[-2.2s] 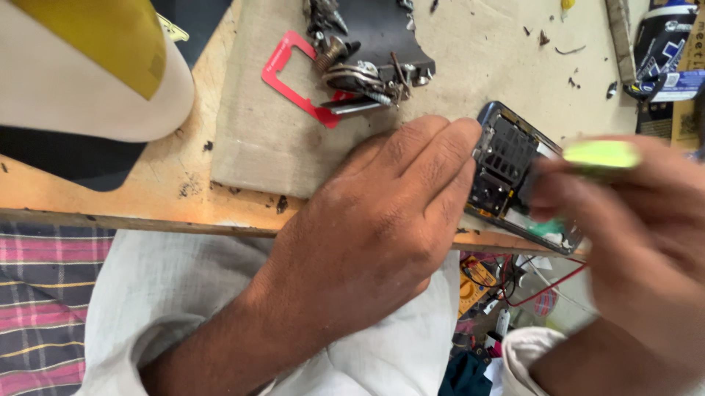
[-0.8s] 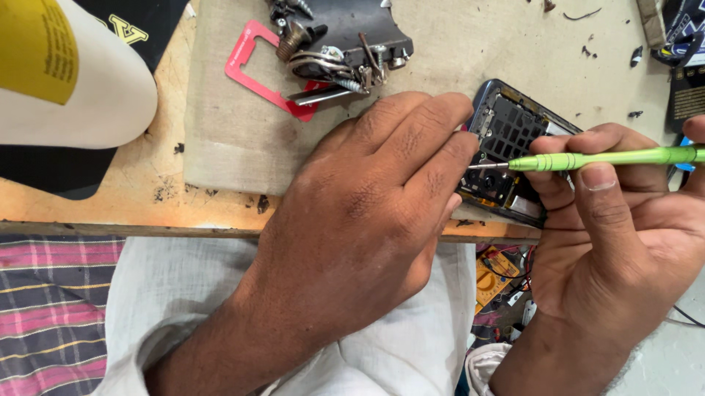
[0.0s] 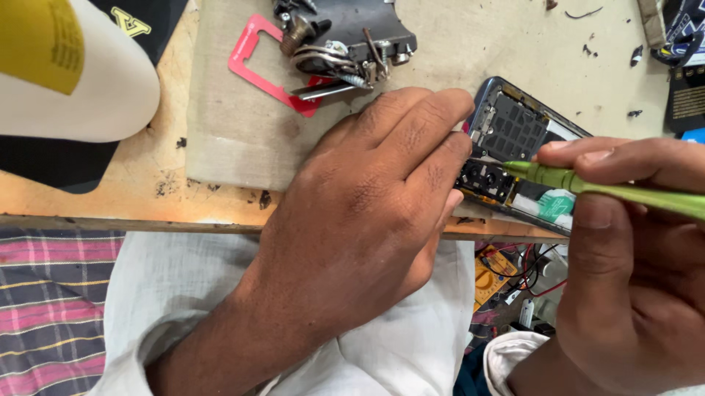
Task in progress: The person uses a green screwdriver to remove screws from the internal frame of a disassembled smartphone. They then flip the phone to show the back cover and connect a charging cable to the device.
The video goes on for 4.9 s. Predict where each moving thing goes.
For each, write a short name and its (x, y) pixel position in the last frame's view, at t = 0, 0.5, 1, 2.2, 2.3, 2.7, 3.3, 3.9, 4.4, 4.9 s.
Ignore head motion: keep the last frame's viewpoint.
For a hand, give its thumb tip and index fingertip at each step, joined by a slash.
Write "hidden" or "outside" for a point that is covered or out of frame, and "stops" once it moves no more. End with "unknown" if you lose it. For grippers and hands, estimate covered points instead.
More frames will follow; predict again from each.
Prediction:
green screwdriver: (604, 188) (603, 201) (598, 214) (596, 217) (596, 216) (604, 195) (623, 182) (578, 182) (609, 175) (597, 174)
left hand: (452, 202)/(459, 141) (449, 206)/(457, 143) (447, 206)/(456, 143) (451, 203)/(458, 143) (447, 206)/(454, 146) (444, 207)/(459, 141) (445, 198)/(472, 118) (440, 202)/(462, 122) (453, 195)/(467, 122) (448, 198)/(469, 127)
right hand: (606, 184)/(598, 186) (611, 216)/(603, 213) (598, 220)/(598, 204) (579, 217)/(582, 205) (583, 222)/(586, 211) (566, 189)/(607, 168) (555, 153)/(647, 145) (536, 146)/(688, 115) (541, 164)/(677, 138) (535, 145)/(666, 146)

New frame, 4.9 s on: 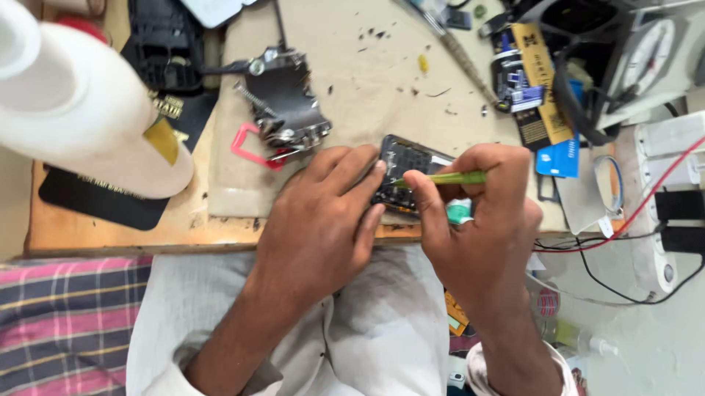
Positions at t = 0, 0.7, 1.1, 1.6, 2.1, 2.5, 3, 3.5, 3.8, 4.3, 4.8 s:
green screwdriver: (446, 178) (472, 112) (576, 151) (512, 232) (518, 231) (577, 246) (544, 249) (544, 248) (544, 248) (559, 252) (561, 248)
opened black smartphone: (430, 181) (439, 184) (444, 183) (422, 195) (425, 191) (424, 193) (412, 193) stops
left hand: (378, 213)/(380, 166) (375, 213)/(377, 169) (384, 214)/(383, 168) (462, 239)/(467, 213) (458, 235)/(469, 213) (462, 237)/(486, 210) (452, 251)/(479, 217) (452, 252)/(479, 219) (450, 254)/(478, 220) (454, 245)/(479, 217) (450, 241)/(481, 215)
right hand: (414, 169)/(467, 156) (457, 123)/(453, 116) (547, 149)/(547, 148) (488, 228)/(494, 215) (492, 227)/(496, 209) (580, 237)/(567, 234) (556, 248)/(573, 249) (554, 247)/(573, 253) (553, 246)/(575, 250) (560, 250)/(582, 259) (567, 246)/(588, 256)

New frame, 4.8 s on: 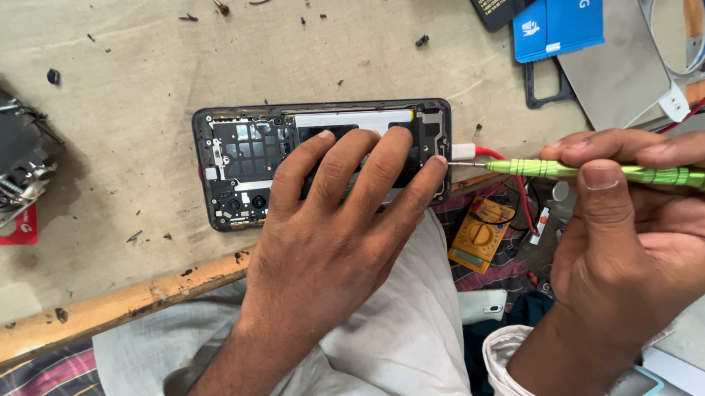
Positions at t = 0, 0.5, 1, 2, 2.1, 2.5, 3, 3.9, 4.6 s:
green screwdriver: (584, 172) (587, 173) (584, 195) (595, 101) (576, 120) (558, 126) (560, 118) outside (534, 119)
opened black smartphone: (324, 162) (322, 161) (326, 161) (339, 122) (343, 123) (347, 120) (346, 120) (357, 129) (347, 131)
left hand: (399, 208)/(432, 161) (400, 209)/(430, 163) (401, 210)/(425, 159) (408, 178)/(415, 121) (409, 181)/(413, 116) (408, 175)/(411, 119) (410, 183)/(415, 116) (417, 200)/(420, 138) (405, 195)/(409, 129)
right hand: (592, 168)/(634, 176) (589, 171)/(631, 180) (553, 195)/(597, 203) (557, 110)/(654, 71) (517, 124)/(616, 83) (508, 107)/(583, 66) (533, 133)/(617, 110) (347, 11)/(351, 8) (494, 119)/(497, 112)

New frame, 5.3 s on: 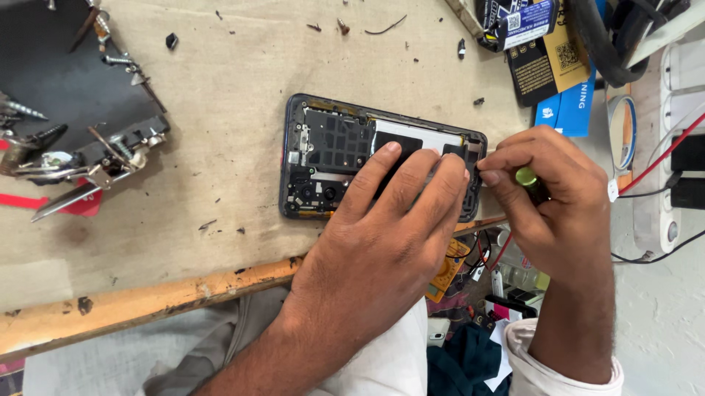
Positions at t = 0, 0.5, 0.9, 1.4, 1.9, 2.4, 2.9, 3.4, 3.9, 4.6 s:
green screwdriver: (530, 181) (530, 167) (524, 139) (523, 140) (522, 139) (518, 141) (587, 186) (539, 188) (535, 182) (561, 197)
opened black smartphone: (382, 161) (382, 159) (380, 161) (379, 160) (378, 159) (376, 162) (361, 174) (344, 180) (341, 182) (357, 177)
left hand: (432, 227)/(448, 172) (433, 226)/(447, 171) (431, 222)/(449, 175) (431, 223)/(447, 176) (431, 226)/(448, 176) (430, 223)/(447, 176) (451, 230)/(464, 172) (435, 240)/(445, 183) (434, 243)/(446, 184) (446, 234)/(443, 170)
right hand: (486, 170)/(490, 165) (487, 170)/(497, 141) (487, 167)/(491, 145) (483, 169)/(490, 149) (487, 173)/(492, 152) (486, 175)/(497, 162) (590, 146)/(549, 151) (548, 200)/(557, 174) (539, 189)/(533, 175) (527, 200)/(577, 182)

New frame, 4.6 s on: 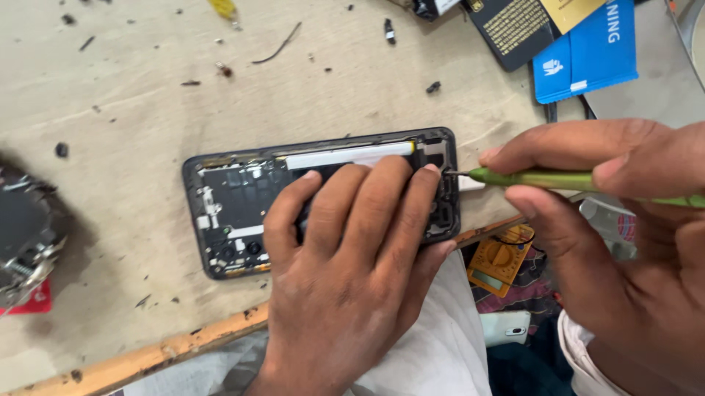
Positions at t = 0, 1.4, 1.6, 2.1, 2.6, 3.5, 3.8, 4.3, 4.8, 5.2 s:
green screwdriver: (584, 183) (609, 135) (589, 156) outside (371, 13) (506, 166) (506, 167) (521, 167) (506, 175) (497, 181)
opened black smartphone: (323, 200) (353, 172) (354, 170) (362, 169) (366, 170) (350, 188) (359, 185) (357, 184) (344, 197) (343, 197)
left hand: (445, 243)/(422, 171) (456, 239)/(418, 169) (458, 235)/(421, 168) (456, 233)/(421, 170) (437, 238)/(430, 222) (423, 249)/(423, 214) (435, 268)/(427, 244) (431, 279)/(426, 265) (427, 282)/(426, 265) (431, 277)/(425, 266)
right hand: (540, 190)/(597, 160) (543, 138)/(680, 98) (544, 163)/(646, 140) (527, 22)/outside (360, 41)/(372, 24) (482, 171)/(476, 157) (491, 174)/(488, 161) (503, 174)/(496, 153) (479, 176)/(480, 162) (480, 184)/(469, 162)

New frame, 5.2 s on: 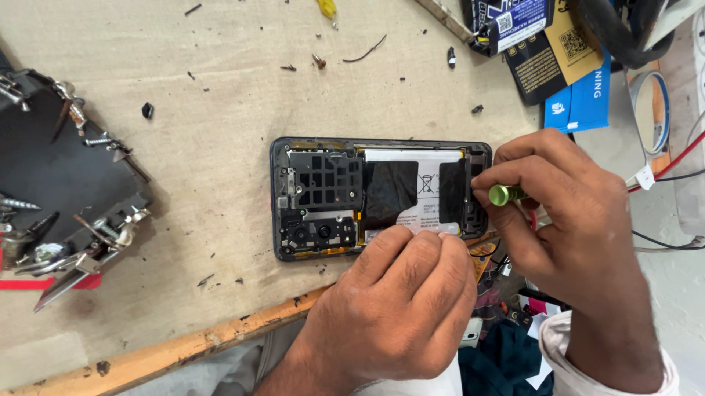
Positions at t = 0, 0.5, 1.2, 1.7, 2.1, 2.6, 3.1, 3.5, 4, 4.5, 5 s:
green screwdriver: (503, 195) (650, 208) (585, 199) (582, 196) (578, 197) (580, 179) (594, 181) (581, 189) (596, 185) (588, 173) (480, 61)
opened black smartphone: (381, 196) (374, 197) (360, 197) (362, 196) (365, 195) (377, 186) (383, 180) (383, 179) (382, 180) (383, 182) (388, 180)
left hand: (461, 270)/(457, 260) (471, 245)/(450, 176) (461, 244)/(452, 186) (462, 246)/(451, 184) (463, 242)/(449, 182) (466, 243)/(453, 175) (469, 244)/(452, 176) stops
right hand: (486, 196)/(483, 177) (672, 185)/(639, 184) (619, 197)/(623, 194) (624, 194)/(626, 197) (565, 189)/(609, 165) (523, 172)/(585, 159) (534, 172)/(608, 155) (537, 180)/(601, 170) (531, 182)/(614, 159) (561, 179)/(639, 151) (430, 81)/(438, 70)

